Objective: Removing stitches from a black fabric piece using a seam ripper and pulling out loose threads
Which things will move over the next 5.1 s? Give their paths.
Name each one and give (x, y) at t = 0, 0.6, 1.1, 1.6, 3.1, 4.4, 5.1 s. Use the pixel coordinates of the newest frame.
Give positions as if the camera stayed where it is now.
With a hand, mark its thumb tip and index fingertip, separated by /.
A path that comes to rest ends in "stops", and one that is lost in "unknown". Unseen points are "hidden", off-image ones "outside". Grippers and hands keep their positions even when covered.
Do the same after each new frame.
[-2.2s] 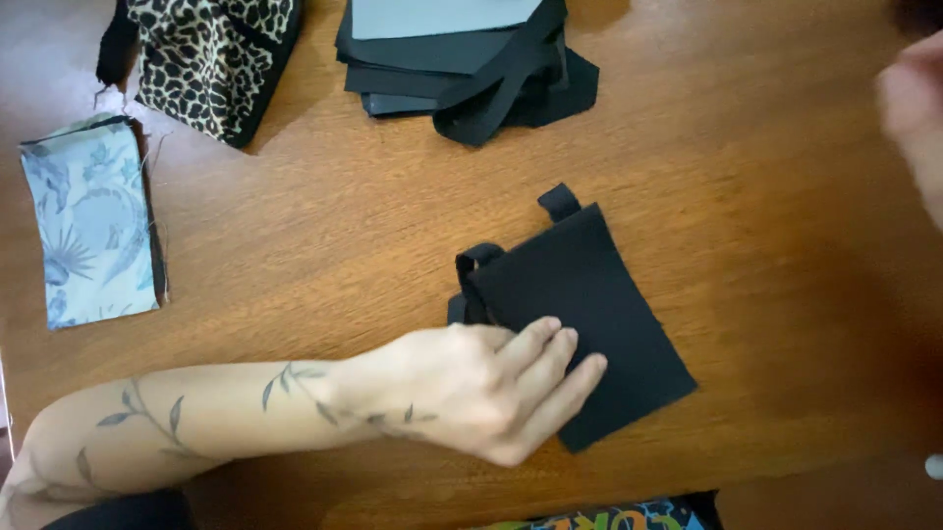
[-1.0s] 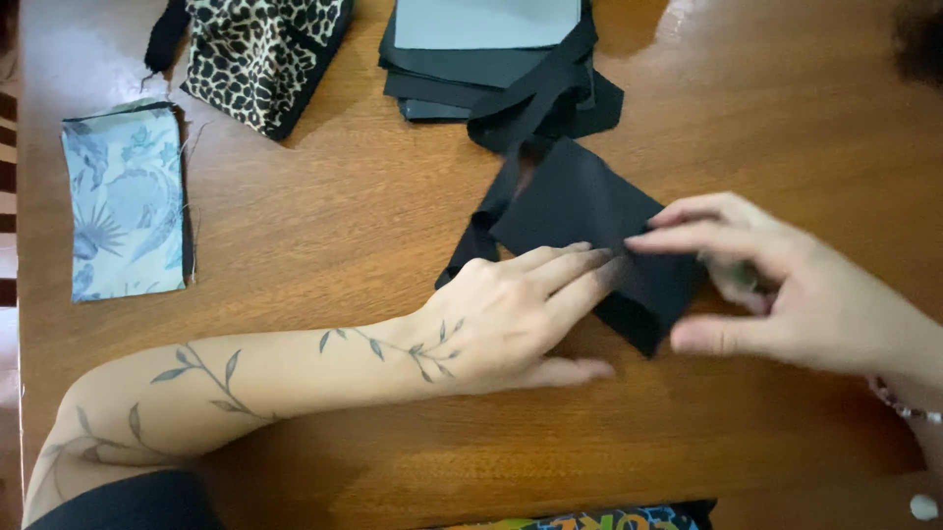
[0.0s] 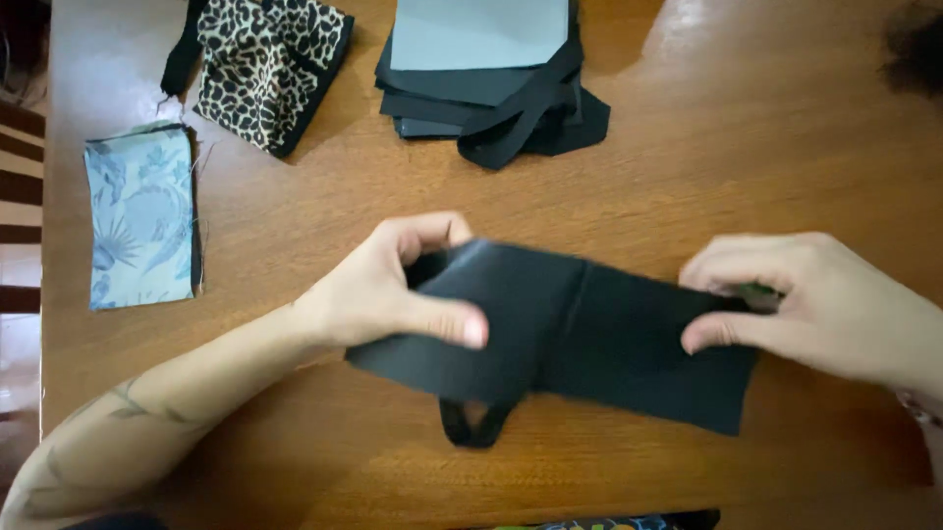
black fabric piece with strap: (567, 327) (587, 402) (569, 369) (576, 415) (558, 409) (799, 356) (595, 418)
green seam ripper: (759, 297) (835, 339) (796, 309) (828, 255) (750, 347) outside (753, 373)
left hand: (481, 333)/(459, 285) (446, 401)/(399, 374) (452, 374)/(449, 355) (529, 403)/(542, 379) (554, 310)/(590, 324) (793, 274)/(811, 250) (610, 381)/(633, 357)
right hand: (683, 345)/(694, 329) (785, 403)/(781, 377) (742, 350)/(720, 329) (737, 293)/(722, 278) (646, 375)/(651, 391) (907, 276)/(892, 294) (646, 351)/(652, 362)

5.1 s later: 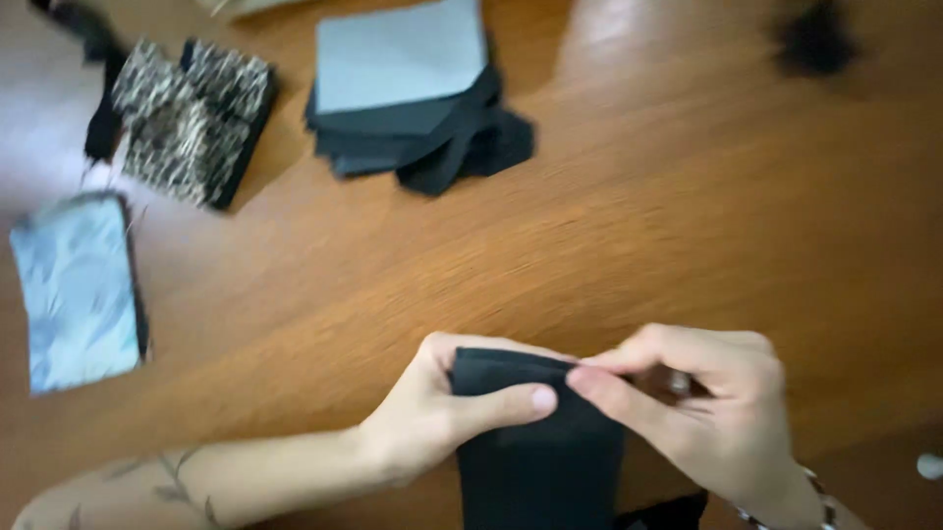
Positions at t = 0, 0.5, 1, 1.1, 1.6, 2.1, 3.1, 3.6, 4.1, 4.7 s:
black fabric piece with strap: (538, 442) (514, 415) (508, 408) (509, 410) (503, 415) (502, 416) (496, 423) stops
green seam ripper: (678, 383) (768, 403) (734, 417) (727, 420) (709, 399) (706, 401) (742, 412) (730, 411) (721, 413) (745, 426)
left hand: (547, 405)/(573, 374) (517, 376)/(549, 364) (517, 365)/(555, 345) (515, 368)/(557, 345) (509, 373)/(551, 349) (508, 375)/(551, 350) (506, 384)/(549, 357) (510, 388)/(549, 361) (512, 394)/(551, 366) (513, 395)/(554, 372)
right hand: (580, 370)/(588, 379) (808, 451)/(775, 427) unknown

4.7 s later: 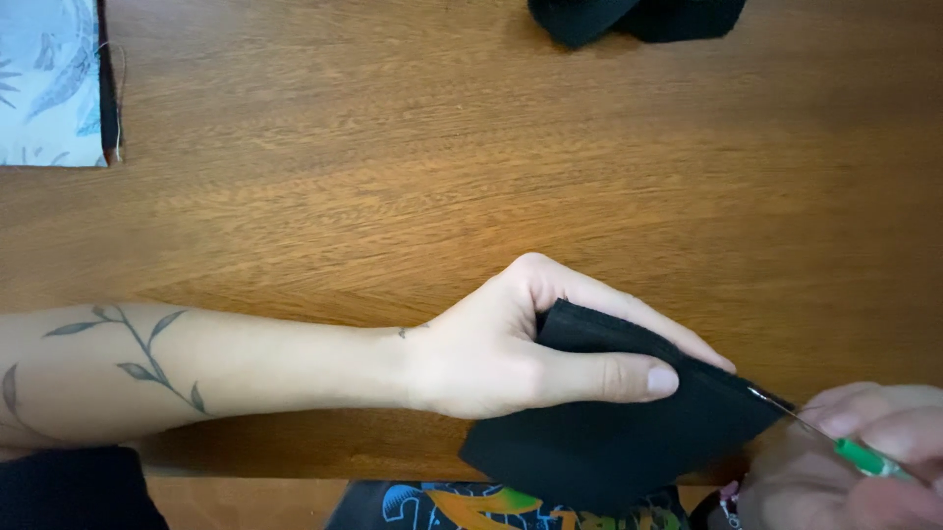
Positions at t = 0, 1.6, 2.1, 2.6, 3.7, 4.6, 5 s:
black fabric piece with strap: (616, 418) (637, 422) (645, 428) (645, 434) (633, 450) (605, 456) (622, 472)
green seam ripper: (858, 455) hidden hidden (846, 476) (787, 484) (724, 441) (771, 454)
left hand: (665, 385)/(721, 365) (679, 392)/(736, 377) (682, 395)/(737, 382) (682, 447)/(715, 400) (674, 468)/(720, 427) (668, 446)/(708, 409) (668, 453)/(751, 412)

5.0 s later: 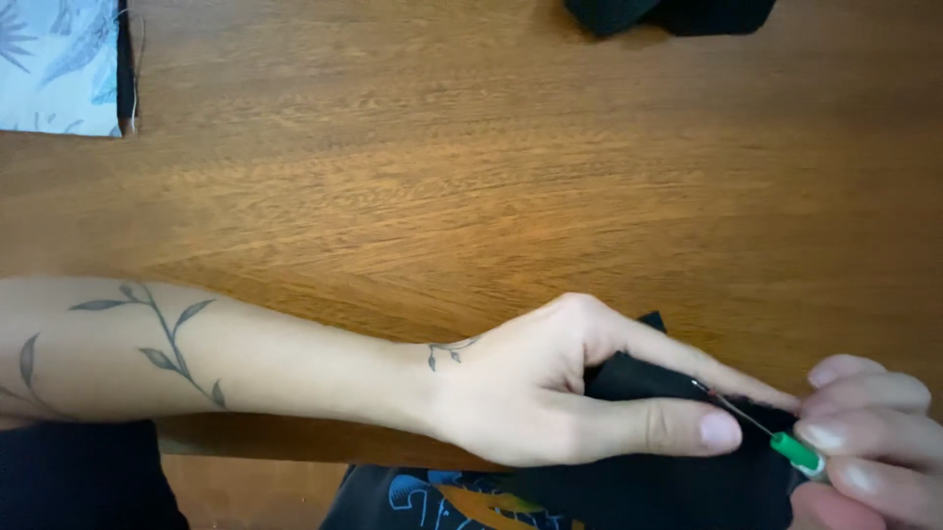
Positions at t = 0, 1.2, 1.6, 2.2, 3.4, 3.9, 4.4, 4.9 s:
black fabric piece with strap: (663, 459) (666, 465) (621, 365) (579, 444) (594, 437) (579, 429) (589, 432) (586, 439)
green seam ripper: (796, 452) (880, 458) outside (936, 163) hidden (822, 360) (920, 296) outside
left hand: (718, 439)/(798, 402) (690, 440)/(765, 396) (683, 306)/(731, 270) (607, 421)/(633, 360) (633, 395)/(642, 367) (633, 394)/(644, 356) (635, 398)/(642, 352) (648, 403)/(652, 371)
right hand: (854, 501)/(852, 475) (870, 480)/(893, 485) outside/(936, 263) (875, 150)/(844, 112) unknown

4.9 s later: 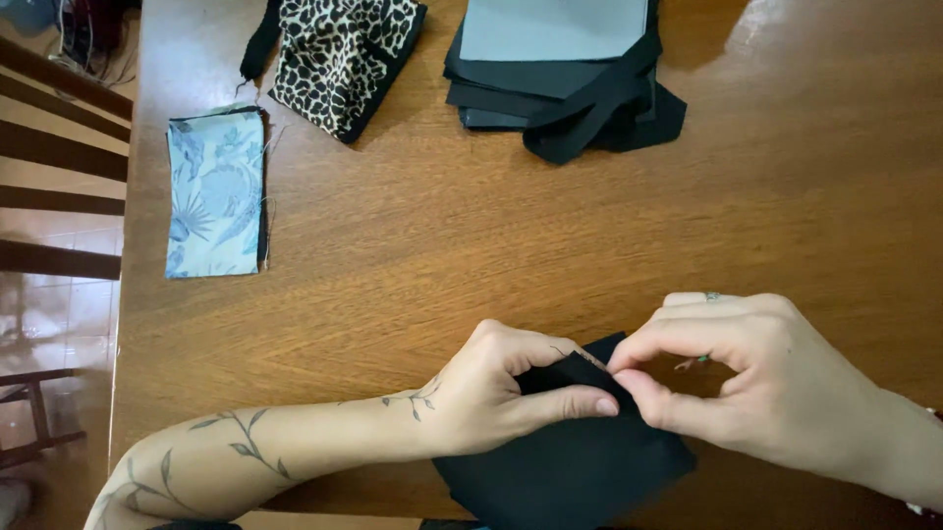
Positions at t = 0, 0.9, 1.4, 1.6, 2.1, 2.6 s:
black fabric piece with strap: (567, 449) (566, 438) (552, 406) (545, 400) (545, 419) (536, 428)
green seam ripper: (698, 359) (819, 248) (832, 203) (836, 189) (845, 162) (833, 185)
long black thread: hidden (683, 284) (743, 216) (727, 223) (665, 259) (665, 259)
left hand: (605, 414)/(615, 394) (596, 398)/(546, 396) (576, 355)/(581, 349) (573, 343)/(577, 342) (576, 362)/(536, 369) (575, 379)/(566, 382)
right hand: (621, 385)/(617, 392) (739, 248)/(726, 256) (885, 133)/(864, 136) (853, 150)/(843, 148) (821, 168)/(808, 152) (651, 329)/(623, 280)

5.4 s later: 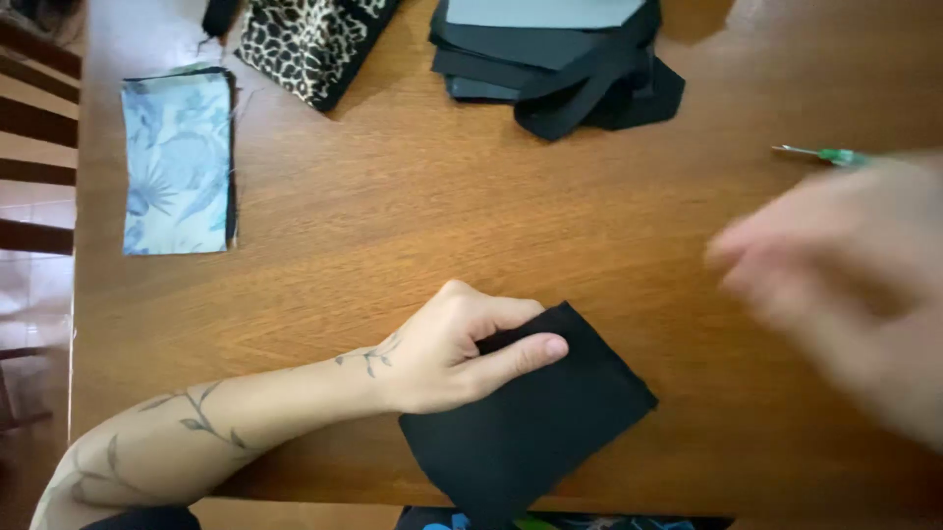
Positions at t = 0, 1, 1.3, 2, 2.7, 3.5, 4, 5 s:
left hand: (556, 345)/(499, 362) (556, 336)/(494, 349) (558, 334)/(484, 349) (565, 348)/(512, 374) (552, 336)/(485, 364) (562, 351)/(525, 371) (530, 311)/(550, 346) (553, 337)/(493, 362)
right hand: (740, 265)/(713, 255) (649, 318)/(643, 317) (622, 335)/(622, 328) (593, 345)/(587, 306) (648, 285)/(648, 274) (600, 345)/(616, 347) (703, 300)/(701, 280) (638, 327)/(638, 317)

